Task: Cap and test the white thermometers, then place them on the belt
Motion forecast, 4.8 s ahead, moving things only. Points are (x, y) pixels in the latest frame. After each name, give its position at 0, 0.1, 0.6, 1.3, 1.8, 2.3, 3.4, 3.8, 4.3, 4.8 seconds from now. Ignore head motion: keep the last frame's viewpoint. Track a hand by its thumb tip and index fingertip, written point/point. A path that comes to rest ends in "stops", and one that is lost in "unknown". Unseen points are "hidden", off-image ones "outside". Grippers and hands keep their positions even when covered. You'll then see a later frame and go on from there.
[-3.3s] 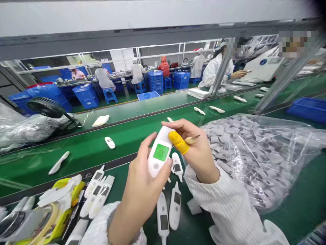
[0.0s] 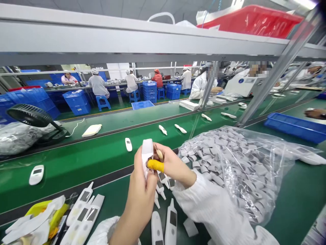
white thermometer: (148, 159) (133, 158) (111, 158) (133, 153) (24, 185) stops
white thermometer: (162, 129) (160, 129) (155, 130) (164, 172) (175, 178) (172, 191) (164, 177) (161, 173) (151, 164) (143, 166)
white thermometer cap: hidden hidden hidden hidden hidden hidden (168, 156) (165, 153) (154, 146) (141, 144)
small wooden-handled pick: (160, 155) hidden hidden hidden hidden hidden (184, 160) (184, 159) (175, 149) (157, 162)
left hand: (149, 168)/(145, 145) (136, 162)/(130, 143) (112, 156)/(106, 142) (137, 149)/(134, 147) (180, 172)/(177, 181) (176, 187)/(179, 175) (172, 180)/(158, 153) (169, 176)/(159, 181) (159, 167)/(148, 159) (142, 163)/(144, 150)
right hand: (142, 158)/(147, 152) (151, 131)/(151, 133) (153, 134)/(156, 132) (172, 169)/(162, 163) (187, 163)/(179, 153) (180, 151)/(179, 148) (167, 155)/(163, 151) (163, 152)/(159, 147) (174, 143)/(162, 144) (159, 158)/(161, 164)

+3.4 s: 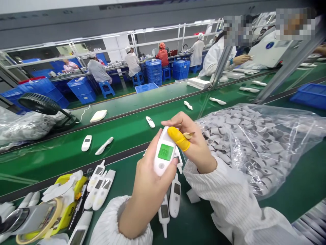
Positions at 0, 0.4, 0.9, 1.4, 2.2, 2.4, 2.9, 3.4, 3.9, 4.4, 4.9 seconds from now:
white thermometer: (165, 152) (163, 149) (152, 141) (143, 142) (149, 150) (148, 148) (156, 147) (141, 144) (146, 132) (128, 134) (119, 139)
white thermometer: (188, 105) (188, 105) (188, 105) (188, 105) (188, 105) (188, 105) (188, 105) (188, 105) (188, 105) (188, 105) (154, 95)
white thermometer cap: (170, 132) (167, 130) (156, 125) (141, 122) (154, 128) (152, 127) (156, 131) (141, 125) (150, 121) hidden hidden
small wooden-handled pick: (187, 135) (187, 135) (178, 126) (159, 140) (185, 161) (171, 175) (172, 141) hidden hidden hidden hidden
left hand: (175, 157)/(161, 132) (172, 153)/(162, 158) (161, 144)/(150, 138) (143, 140)/(145, 128) (151, 156)/(154, 128) (151, 155)/(147, 127) (155, 161)/(150, 129) (144, 147)/(139, 124) (148, 139)/(139, 121) (133, 133)/(129, 131) (141, 118)/(138, 119)
right hand: (168, 130)/(165, 128) (164, 129)/(161, 124) (177, 119)/(165, 122) (161, 135)/(164, 142) (165, 146)/(154, 147) (157, 154)/(152, 152) (143, 157)/(155, 144) (203, 146)/(198, 146) (202, 146)/(197, 144) (201, 145)/(201, 144) (198, 140)/(195, 137)

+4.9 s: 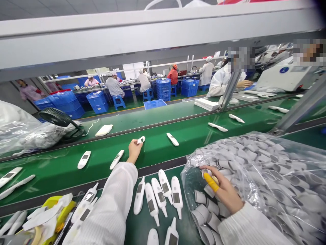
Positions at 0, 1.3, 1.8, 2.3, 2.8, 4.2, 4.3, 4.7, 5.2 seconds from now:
white thermometer: (141, 141) hidden hidden (147, 210) (137, 186) (162, 171) (160, 168) (146, 163) (152, 155)
white thermometer cap: (206, 174) (163, 182) (161, 186) (160, 176) (136, 161) (158, 166) (156, 164) (137, 154) (150, 148)
small wooden-handled pick: hidden (196, 208) (189, 216) (185, 199) (152, 182) (171, 189) (170, 190) (192, 188) (207, 186)
left hand: (142, 139)/(139, 138) (166, 214)/(151, 163) (167, 205)/(159, 186) (164, 196)/(153, 201) (131, 180)/(142, 174) (155, 200)/(153, 161) (155, 200)/(152, 160) (142, 186)/(139, 152) (149, 170)/(144, 147)
right hand: (201, 177)/(199, 170) (162, 189)/(161, 168) (160, 192)/(155, 174) (158, 189)/(159, 161) (162, 184)/(161, 194) (132, 202)/(157, 183) (132, 202)/(154, 180) (210, 173)/(202, 169) (208, 176)/(203, 167)

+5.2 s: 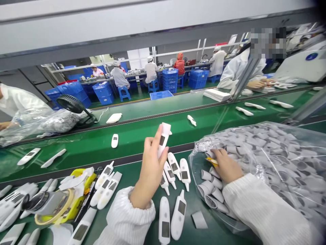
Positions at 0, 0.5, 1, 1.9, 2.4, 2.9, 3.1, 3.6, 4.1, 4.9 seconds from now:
white thermometer: (162, 140) (141, 137) (124, 143) stops
white thermometer: (192, 120) (192, 120) (191, 119) (215, 173) (192, 184) (191, 172) (191, 169) (175, 155) (168, 156) (176, 165)
white thermometer cap: hidden (217, 157) (226, 154) (218, 134) (196, 147) (195, 146) (195, 145) (181, 137) (167, 132) (186, 144)
small wooden-handled pick: (218, 163) (225, 166) (235, 163) (246, 144) (223, 164) (220, 166) (219, 164) (197, 159) (181, 155) (204, 185)
left hand: (165, 147)/(160, 127) (153, 134)/(148, 130) (187, 123)/(182, 122) (198, 164)/(187, 137) (196, 174)/(180, 137) (193, 169)/(185, 158) (194, 169)/(182, 171) (183, 160)/(173, 164) (165, 150)/(169, 135) (178, 172)/(187, 149)
right hand: (216, 159)/(211, 152) (213, 160)/(214, 153) (221, 155)/(220, 152) (221, 132)/(217, 126) (196, 149)/(188, 134) (193, 149)/(188, 137) (193, 148)/(188, 136) (203, 148)/(199, 130) (188, 155)/(188, 160) (190, 161)/(179, 160)

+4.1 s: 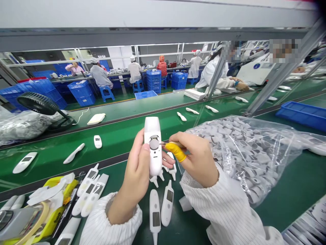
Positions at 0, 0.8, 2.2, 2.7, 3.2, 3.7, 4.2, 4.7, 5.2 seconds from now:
white thermometer: (153, 145) (161, 155) (149, 143) (158, 141) (127, 136) (107, 144) stops
white thermometer: (192, 111) (192, 111) (192, 111) (192, 111) (192, 111) (174, 111) (172, 110) (167, 150) (164, 160)
white thermometer cap: (152, 124) (170, 134) (151, 124) (166, 126) hidden hidden hidden hidden hidden
white thermometer cap: hidden hidden hidden hidden (196, 148) (197, 149) (198, 147) (191, 131) (174, 137)
small wooden-handled pick: (166, 144) (185, 164) hidden hidden (203, 152) (205, 155) (204, 153) (203, 150) (200, 145)
left hand: (151, 139)/(154, 127) (163, 160)/(171, 138) (156, 149)/(156, 129) (164, 144)/(158, 124) (134, 134)/(130, 131) (163, 122)/(162, 118) (165, 119)/(163, 117) (176, 156)/(166, 133) (175, 168)/(158, 133)
right hand: (171, 142)/(172, 147) (173, 146)/(163, 147) (195, 150)/(195, 147) (195, 152)/(192, 145) (196, 149)/(195, 144) (197, 150)/(196, 146) (198, 146)/(198, 143) (197, 130)/(191, 123) (177, 138)/(167, 124)

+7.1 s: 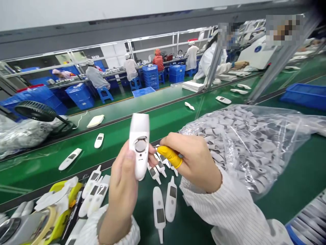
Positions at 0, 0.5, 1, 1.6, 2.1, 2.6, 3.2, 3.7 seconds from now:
white thermometer: hidden hidden hidden hidden (136, 150) (97, 156) (130, 127) (155, 114)
white thermometer cap: (140, 122) (149, 129) (152, 131) (152, 128) (158, 130) (134, 122) (147, 122) (153, 123)
small wooden-handled pick: (157, 151) (155, 148) (152, 153) (169, 171) hidden hidden hidden hidden
left hand: (135, 143)/(147, 135) (144, 146)/(146, 134) (145, 143)/(151, 138) (150, 154)/(146, 129) (164, 163)/(154, 127) (141, 150)/(135, 121) (149, 139)/(141, 124) (156, 135)/(158, 131)
right hand: (162, 146)/(162, 153) (160, 146)/(163, 155) (153, 150)/(157, 155) (156, 152)/(150, 152) unknown

